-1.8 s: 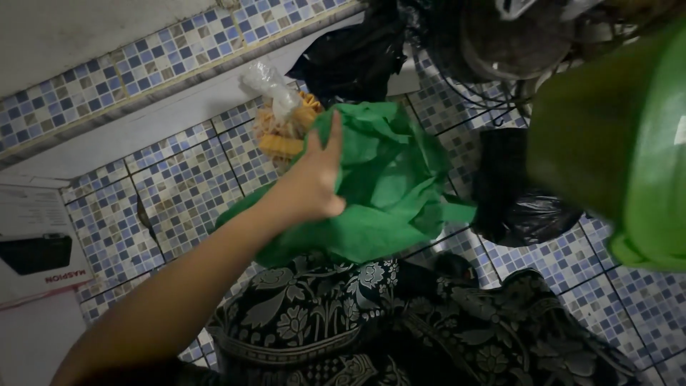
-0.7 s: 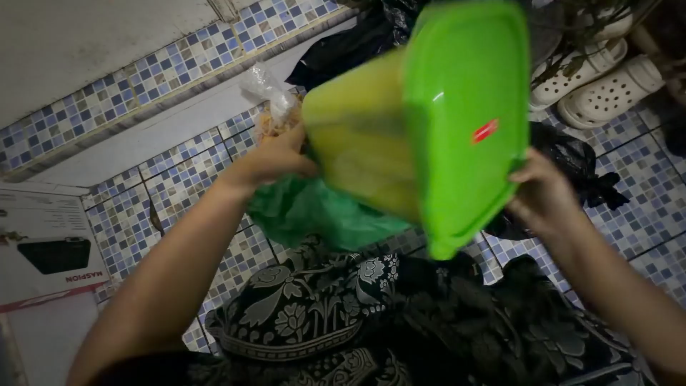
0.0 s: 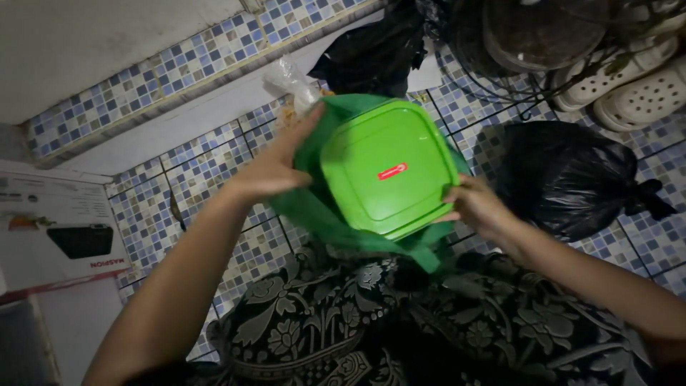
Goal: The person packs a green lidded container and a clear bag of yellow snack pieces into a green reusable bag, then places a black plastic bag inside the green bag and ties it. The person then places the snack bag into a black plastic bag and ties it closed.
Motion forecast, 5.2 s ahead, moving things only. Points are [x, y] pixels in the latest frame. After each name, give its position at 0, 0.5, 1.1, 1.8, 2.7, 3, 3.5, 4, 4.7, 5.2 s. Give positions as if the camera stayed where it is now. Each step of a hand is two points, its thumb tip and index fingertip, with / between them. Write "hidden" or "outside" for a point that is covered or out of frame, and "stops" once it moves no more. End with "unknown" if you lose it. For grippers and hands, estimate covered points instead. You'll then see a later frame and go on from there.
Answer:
green reusable fabric bag: [348, 214] [465, 180] [437, 139] [447, 147] [461, 143] [474, 141] [469, 158] [449, 149] [444, 124] [431, 124]
green lidded plastic container: [388, 169] [471, 144] [436, 131] [431, 137] [428, 132] [438, 125] [456, 138] [437, 140] [442, 117] [442, 117]
left hand: [310, 181]/[322, 100] [369, 182]/[380, 105] [352, 163]/[373, 87] [344, 178]/[362, 106] [318, 208]/[324, 180] [355, 200]/[347, 176] [344, 184]/[344, 186] [325, 162]/[323, 154] [366, 83]/[368, 73] [351, 6]/[370, 27]
right hand: [447, 198]/[439, 187] [530, 184]/[524, 168] [472, 171]/[486, 148] [514, 130]/[515, 107] [418, 192]/[388, 174] [412, 190]/[412, 186] [418, 197]/[420, 191] [469, 136]/[476, 123] [455, 4]/outside [465, 25]/[456, 12]

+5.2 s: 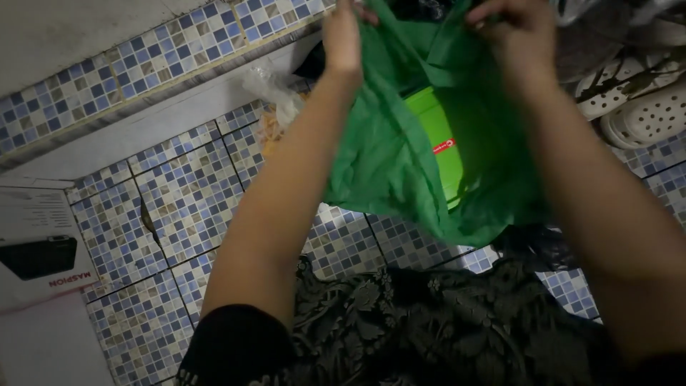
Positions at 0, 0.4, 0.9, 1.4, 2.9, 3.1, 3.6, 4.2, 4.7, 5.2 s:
green reusable fabric bag: [434, 139] [468, 159] [430, 149] [430, 143] [402, 208] [400, 217] [409, 241] [433, 190] [402, 199] [394, 225]
full knotted black plastic bag: [534, 247] [534, 247] [534, 247] [575, 191] [444, 163] [449, 169] [426, 173] [389, 107] [356, 119] [352, 154]
left hand: outside/[370, 24] [380, 26]/[373, 26] [426, 206]/[458, 161] [472, 243]/[462, 215] [365, 160]/[350, 130] [357, 179]/[339, 122] [343, 202]/[331, 126] [359, 189]/[341, 166] [336, 199]/[304, 170] [320, 193]/[280, 154]
right hand: [483, 36]/[474, 22] [522, 72]/[534, 49] [511, 282]/[507, 242] [602, 205]/[619, 204] [540, 123]/[537, 113] [523, 124]/[519, 122] [453, 114]/[440, 108] [454, 43]/[444, 33] [402, 49]/[384, 44] [406, 199]/[393, 188]

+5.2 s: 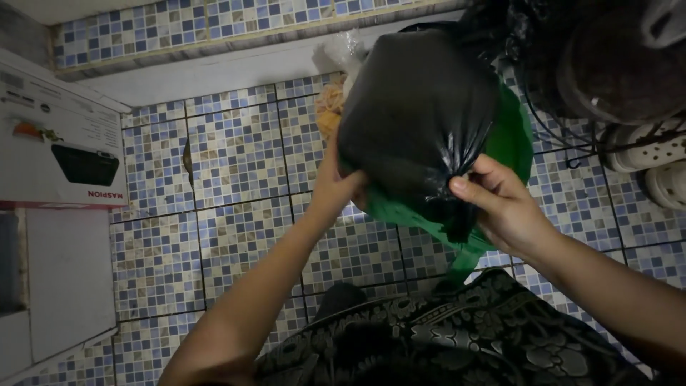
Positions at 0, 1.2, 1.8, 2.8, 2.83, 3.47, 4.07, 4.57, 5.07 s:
green reusable fabric bag: [429, 214] [422, 184] [440, 192] [448, 178] [451, 177] [451, 164] [449, 183] [515, 215] [502, 205]
full knotted black plastic bag: [418, 123] [428, 150] [458, 159] [465, 162] [466, 160] [458, 133] [458, 133] [501, 191] [504, 179]
left hand: [366, 164]/[342, 117] [380, 84]/[398, 16] [432, 75]/[458, 71] [452, 97]/[467, 71] [453, 97]/[468, 70] [476, 248]/[479, 244] [514, 279]/[510, 266] unknown
right hand: [455, 183]/[443, 171] [448, 176]/[453, 189] [507, 177]/[515, 190] [574, 15]/[583, 32] [603, 6]/[609, 21] [518, 199]/[482, 160] [496, 191]/[487, 161] outside outside

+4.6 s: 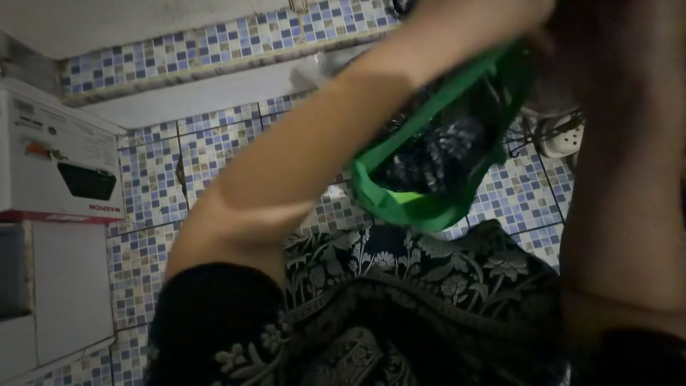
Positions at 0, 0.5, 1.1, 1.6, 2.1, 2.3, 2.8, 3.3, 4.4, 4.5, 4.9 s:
green reusable fabric bag: [439, 150] [435, 151] [424, 126] [442, 148] [426, 129] [414, 139] [419, 141] [417, 146] [418, 140] stops
full knotted black plastic bag: [439, 150] [441, 140] [427, 129] [444, 125] [417, 95] stops
right hand: outside [539, 14]/[545, 12] [524, 21]/[519, 24] [502, 25]/[509, 23] [512, 33]/[511, 34] [445, 126]/[451, 104] [451, 53]/[459, 35] [433, 134]/[441, 110] [463, 122]/[453, 122] [464, 122]/[455, 120] [460, 118]/[454, 116]

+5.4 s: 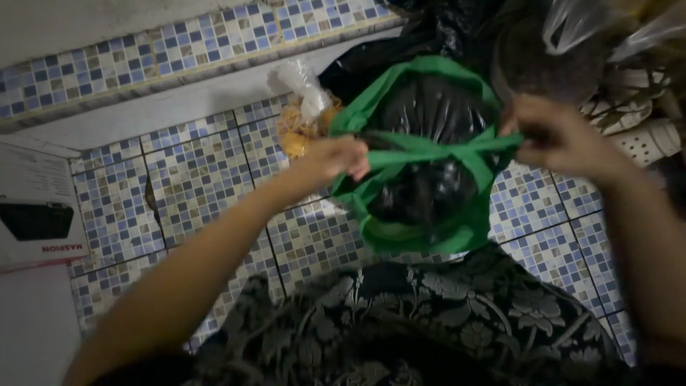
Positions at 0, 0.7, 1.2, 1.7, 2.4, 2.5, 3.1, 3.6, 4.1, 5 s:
green reusable fabric bag: [423, 159] [414, 160] [409, 163] [406, 165] [414, 166] [413, 167] [416, 168] [415, 170] [421, 159] [428, 169]
left hand: [374, 157]/[360, 174] [451, 135]/[466, 87] [461, 137]/[467, 96] [443, 153]/[451, 120] [438, 145]/[454, 115] [441, 142]/[455, 112] [441, 155]/[438, 162] [457, 156]/[442, 163] [435, 192]/[425, 191] [446, 164]/[444, 140]
right hand: [506, 155]/[498, 143] [496, 119]/[480, 128] [465, 131]/[466, 120] [450, 116]/[454, 106] [467, 153]/[446, 133] [470, 140]/[445, 128] [475, 141]/[456, 137] [472, 149]/[460, 141] [477, 122]/[475, 116] [463, 158]/[451, 134]

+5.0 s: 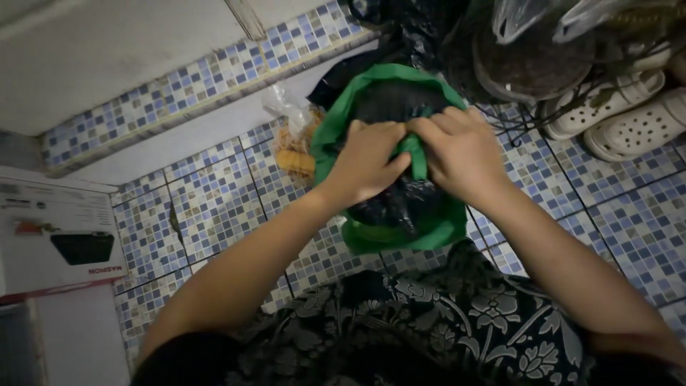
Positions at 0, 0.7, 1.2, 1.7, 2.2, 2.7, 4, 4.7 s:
green reusable fabric bag: [394, 161] [469, 128] [462, 119] [477, 125] [456, 124] stops
full knotted black plastic bag: [397, 155] [485, 130] [506, 85] [518, 88] [482, 94] [482, 94] hidden hidden
clear bag of yellow snacks: [296, 143] [296, 143] [296, 143] [296, 143] [296, 143] [296, 143] [296, 143] [290, 81]
crumpled black plastic bag: [409, 27] [409, 27] [409, 27] [409, 27] [409, 27] outside [156, 162] [185, 167]
left hand: [413, 155]/[408, 132] [509, 93]/[511, 71] [369, 138]/[392, 136] [431, 132]/[458, 136] [380, 74]/[376, 73] [262, 0]/outside [136, 156]/[128, 119] [194, 162]/[177, 141]
right hand: [430, 147]/[414, 126] [541, 93]/[526, 70] [557, 60]/[549, 50] [524, 113]/[539, 77] [468, 38]/[478, 18] outside [310, 58]/[317, 49] [352, 63]/[360, 45]

